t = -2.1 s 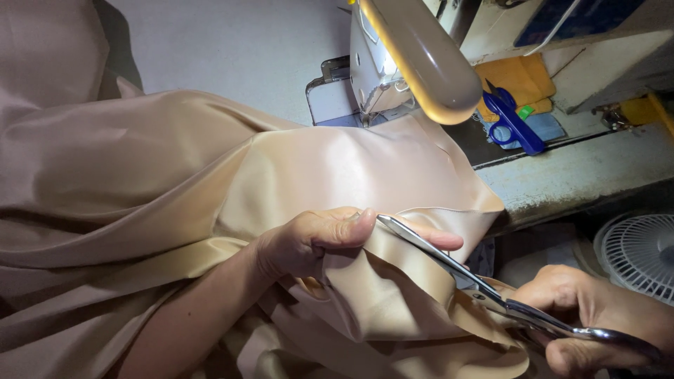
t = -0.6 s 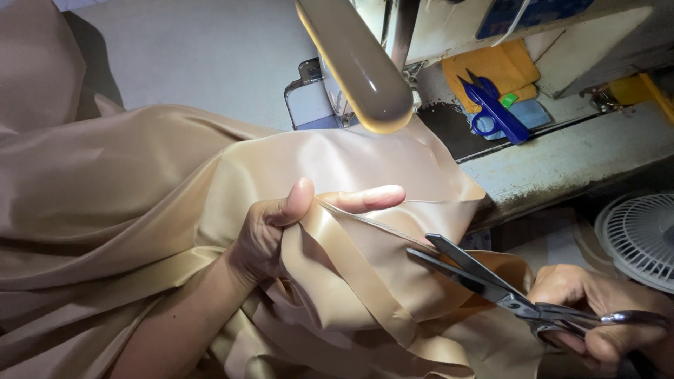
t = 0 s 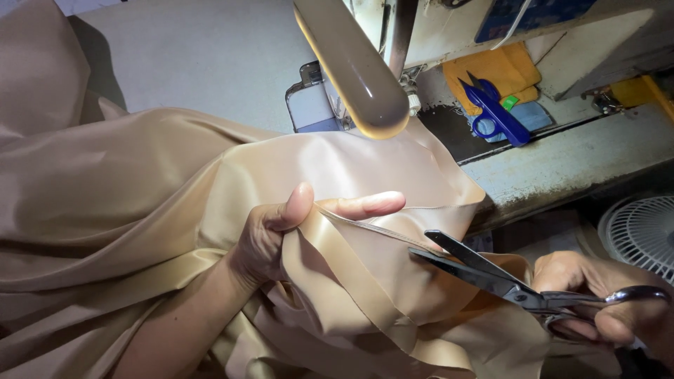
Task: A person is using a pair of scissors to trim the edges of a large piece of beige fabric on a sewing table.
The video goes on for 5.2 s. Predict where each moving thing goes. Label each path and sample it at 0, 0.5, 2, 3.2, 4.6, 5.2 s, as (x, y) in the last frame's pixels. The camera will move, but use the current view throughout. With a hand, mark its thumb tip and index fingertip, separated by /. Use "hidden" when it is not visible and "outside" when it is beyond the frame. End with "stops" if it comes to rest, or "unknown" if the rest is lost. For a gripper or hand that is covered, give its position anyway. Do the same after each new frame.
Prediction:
large metal scissors: (523, 297) (521, 297) (567, 231) (517, 294) (498, 299) (483, 300)
large beige satin fabric: (232, 207) (233, 208) (218, 193) (209, 224) (217, 221) (202, 229)
left hand: (307, 188)/(393, 207) (310, 190)/(393, 211) (306, 220)/(324, 220) (329, 210)/(386, 201) (329, 225)/(392, 245) (330, 244)/(410, 261)
right hand: (611, 329)/(594, 333) (598, 338)/(600, 332) (518, 284)/(528, 285) (582, 335)/(570, 355) (558, 361)/(579, 334) (526, 360)/(556, 333)

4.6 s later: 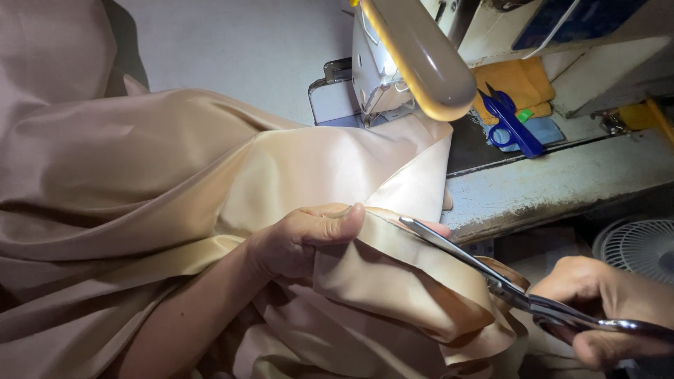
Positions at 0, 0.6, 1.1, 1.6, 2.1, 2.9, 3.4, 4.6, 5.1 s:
large metal scissors: (516, 297) (502, 297) (577, 221) (621, 211) (664, 252) (551, 288) (525, 273) (520, 263) (521, 268)
large beige satin fabric: (251, 200) (239, 206) (240, 206) (245, 194) (239, 184) (254, 192) (250, 191) (246, 203) (245, 205)
left hand: (362, 212)/(417, 237) (368, 228)/(437, 253) (368, 213)/(426, 238) (348, 269)/(341, 271) (334, 226)/(307, 231) (364, 203)/(349, 204) (352, 177)/(395, 171) (349, 195)/(374, 230) (349, 197)/(398, 224)
right hand: (579, 354)/(591, 335) (549, 351)/(570, 332) (554, 289)/(558, 275) (562, 275)/(577, 280) (584, 299)/(584, 289) (588, 355)/(597, 345) (582, 334)/(583, 328) (597, 310)/(601, 313) (588, 335)/(611, 313)

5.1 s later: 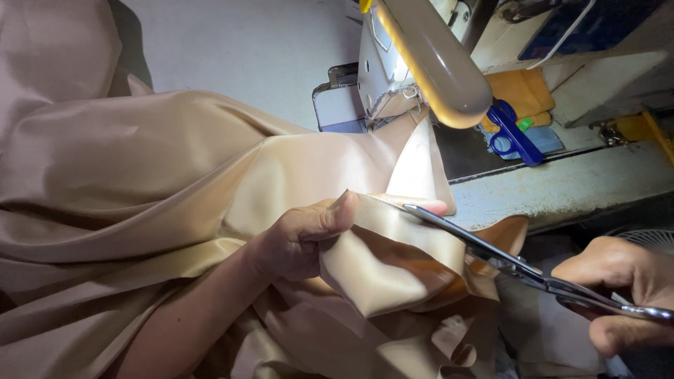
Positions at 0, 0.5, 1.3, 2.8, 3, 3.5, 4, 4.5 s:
large metal scissors: (524, 274) (518, 274) (504, 275) (567, 254) (495, 273) (545, 304) (522, 307) (512, 297)
large beige satin fabric: (253, 205) (252, 206) (250, 207) (261, 190) (257, 202) (265, 197) stops
left hand: (357, 199)/(404, 228) (357, 201)/(404, 233) (365, 209)/(429, 229) (409, 285)/(335, 266) (412, 241)/(406, 230) (395, 199)/(425, 209) (397, 205)/(435, 219) (396, 212)/(434, 229)
right hand: (592, 340)/(612, 319) (581, 332)/(584, 329) (554, 336)/(574, 320) (542, 313)/(523, 296) (474, 301)/(485, 304) (572, 375)/(585, 362) (567, 359)/(575, 347) (571, 352)/(571, 345)

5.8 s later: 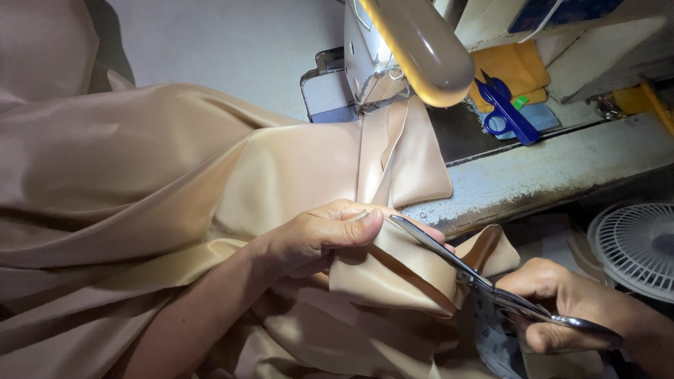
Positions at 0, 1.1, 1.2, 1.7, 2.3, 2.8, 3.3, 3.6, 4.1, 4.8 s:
large metal scissors: (482, 286) (531, 292) (571, 220) (514, 220) (537, 246) (548, 293) (519, 278) (502, 257) (496, 257) (467, 252)
large beige satin fabric: (244, 200) (241, 204) (241, 202) (246, 199) (247, 195) (262, 189) (267, 183) (253, 186) (249, 190) (241, 192)
left hand: (385, 218)/(437, 242) (384, 216)/(432, 242) (384, 210)/(433, 233) (392, 261)/(377, 262) (387, 237)/(400, 226) (386, 187)/(408, 191) (387, 182)/(419, 188) (378, 182)/(415, 194) (371, 180)/(409, 196) (370, 179)/(418, 205)
right hand: (533, 338)/(540, 325) (530, 333)/(563, 312) (536, 285)/(554, 284) (484, 262)/(491, 257) (495, 281)/(504, 277) (570, 344)/(573, 339) (560, 331)/(569, 324) (553, 299)/(559, 300) (546, 296)/(556, 292) (511, 297)/(523, 296)

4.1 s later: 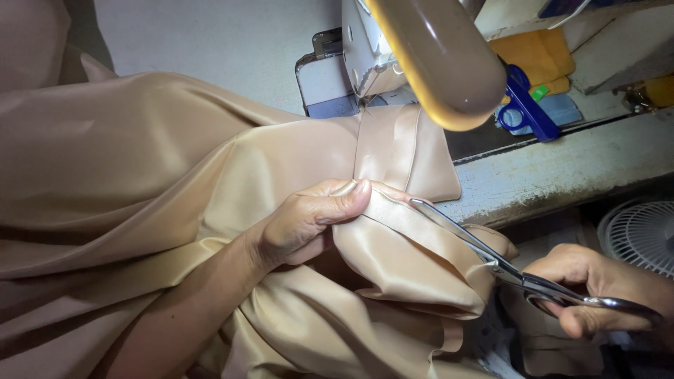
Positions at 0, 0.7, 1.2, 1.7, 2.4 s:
large metal scissors: (508, 272) (477, 267) (480, 272) (470, 268) (555, 195)
large beige satin fabric: (234, 198) (225, 202) (222, 205) (222, 204) (232, 199)
left hand: (372, 188)/(414, 205) (371, 190)/(425, 217) (369, 193)/(433, 221) (367, 190)/(430, 223) (369, 191)/(422, 209)
right hand: (565, 326)/(573, 313) (526, 327)/(536, 317) (516, 337)/(545, 325) (515, 334)/(532, 324) (550, 261)/(593, 266)

